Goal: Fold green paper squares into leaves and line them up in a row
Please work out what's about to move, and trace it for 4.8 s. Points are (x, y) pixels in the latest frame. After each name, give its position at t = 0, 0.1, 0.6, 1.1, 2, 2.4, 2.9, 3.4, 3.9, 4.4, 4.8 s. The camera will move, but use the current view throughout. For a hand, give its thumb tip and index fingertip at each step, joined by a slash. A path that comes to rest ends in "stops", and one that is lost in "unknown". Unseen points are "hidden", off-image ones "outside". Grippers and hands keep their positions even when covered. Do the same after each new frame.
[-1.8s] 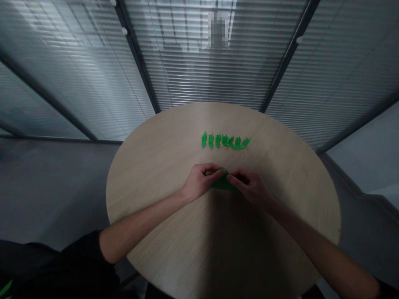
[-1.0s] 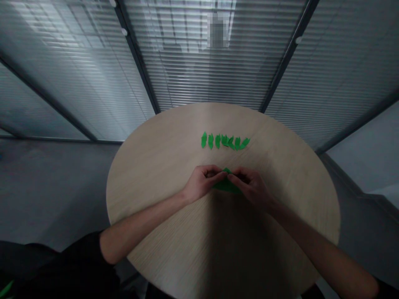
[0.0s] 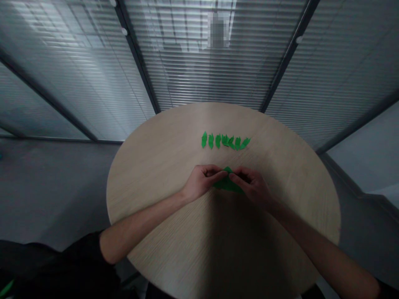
left hand: (229, 173)/(227, 177) (230, 173)/(227, 177) (230, 174)/(226, 180) (222, 178)/(214, 185) (228, 182)/(223, 186) (223, 181)/(221, 183) (236, 205)/(234, 195) (234, 220)/(232, 198) (233, 223)/(233, 201) stops
right hand: (229, 175)/(229, 180) (229, 175)/(228, 180) (229, 174)/(230, 182) (234, 168)/(239, 177) (230, 174)/(230, 179) stops

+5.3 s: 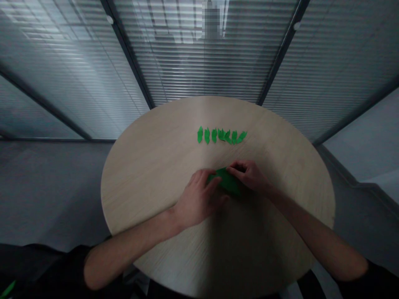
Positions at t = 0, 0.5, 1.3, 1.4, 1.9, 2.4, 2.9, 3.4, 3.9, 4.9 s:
green folded paper triangle: (226, 181) (221, 185) (213, 174) (218, 182) (223, 189) (224, 189) (224, 189) (224, 189) (222, 176) (222, 178)
left hand: (225, 197)/(223, 182) (218, 173)/(216, 179) (214, 165)/(209, 172) (218, 170)/(213, 176) (222, 177)/(218, 183) (222, 177)/(219, 182) (223, 176)/(218, 183) (221, 178)/(219, 182) (230, 200)/(230, 188) (231, 211)/(221, 185)
right hand: (226, 169)/(226, 174) (221, 176)/(220, 179) (222, 177)/(225, 184) (223, 172)/(224, 178) (224, 177)/(224, 179) (223, 178)/(224, 179) (224, 177)/(225, 180) (223, 175)/(224, 179) (227, 169)/(228, 173) (228, 171)/(228, 174)

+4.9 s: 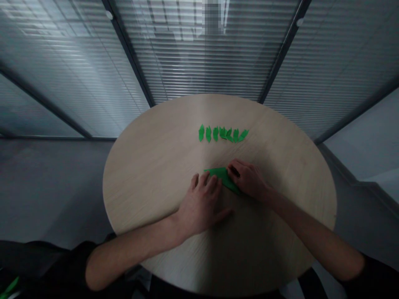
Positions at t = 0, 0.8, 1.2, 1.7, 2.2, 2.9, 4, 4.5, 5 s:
left hand: (232, 210)/(222, 184) (234, 209)/(226, 190) (234, 216)/(235, 196) (238, 221)/(237, 194) (234, 210)/(228, 190) (231, 216)/(229, 189) (236, 218)/(234, 195) (221, 183)/(219, 169) (221, 175)/(219, 180)

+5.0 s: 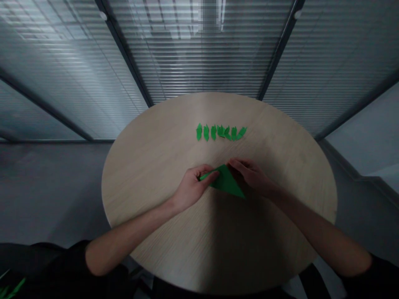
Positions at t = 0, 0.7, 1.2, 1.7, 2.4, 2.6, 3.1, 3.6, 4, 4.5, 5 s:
green folded paper triangle: (225, 181) (222, 186) (217, 180) (212, 171) (211, 169) (211, 169) (213, 171) (213, 169) (212, 169) (213, 171) (215, 173)
left hand: (219, 173)/(218, 178) (223, 171)/(218, 179) (217, 168)/(215, 174) (210, 162)/(209, 166) (209, 159)/(207, 165) (209, 159)/(207, 165) (210, 160)/(207, 167) (210, 159)/(206, 167) (209, 159)/(205, 167) (209, 161)/(207, 168) (213, 162)/(209, 171)
right hand: (227, 161)/(232, 172) (221, 175)/(223, 178) (218, 181)/(220, 183) (218, 180)/(224, 186) (220, 175)/(225, 185) (220, 176)/(225, 185) (220, 181)/(222, 180) (220, 177)/(227, 183) (222, 175)/(228, 180) (223, 178)/(228, 180) (223, 183)/(229, 184)

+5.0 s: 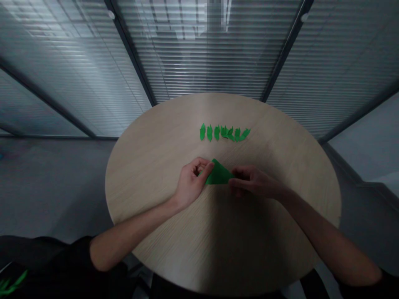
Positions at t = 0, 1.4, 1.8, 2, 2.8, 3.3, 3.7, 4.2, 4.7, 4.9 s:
green folded paper triangle: (218, 174) (228, 184) (230, 181) (231, 183) (234, 174) (234, 172) (228, 174) (225, 174) stops
left hand: (216, 162)/(211, 171) (227, 171)/(221, 179) (226, 173)/(222, 180) (226, 174)/(223, 179) (229, 177)/(221, 188) (211, 165)/(207, 178) (235, 198)/(233, 185) (239, 209)/(233, 186) (231, 203)/(221, 190) (230, 202)/(220, 184)
right hand: (226, 184)/(231, 185) (223, 173)/(230, 182) (226, 171)/(233, 180) (226, 171)/(233, 179) (236, 163)/(242, 173) (235, 162)/(239, 170) (231, 167)/(234, 174) (230, 169)/(230, 173) stops

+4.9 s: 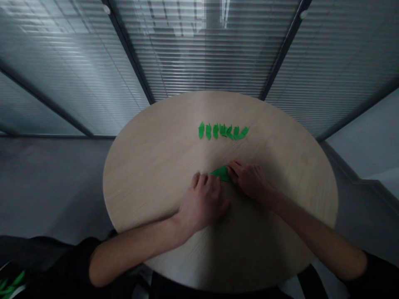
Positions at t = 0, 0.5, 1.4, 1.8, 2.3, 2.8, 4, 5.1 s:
left hand: (228, 201)/(219, 183) (232, 197)/(225, 182) (219, 169)/(220, 166) (220, 166)/(218, 173) (215, 172)/(215, 171) (215, 181)/(223, 175) (221, 182)/(224, 176) (223, 168)/(218, 175)

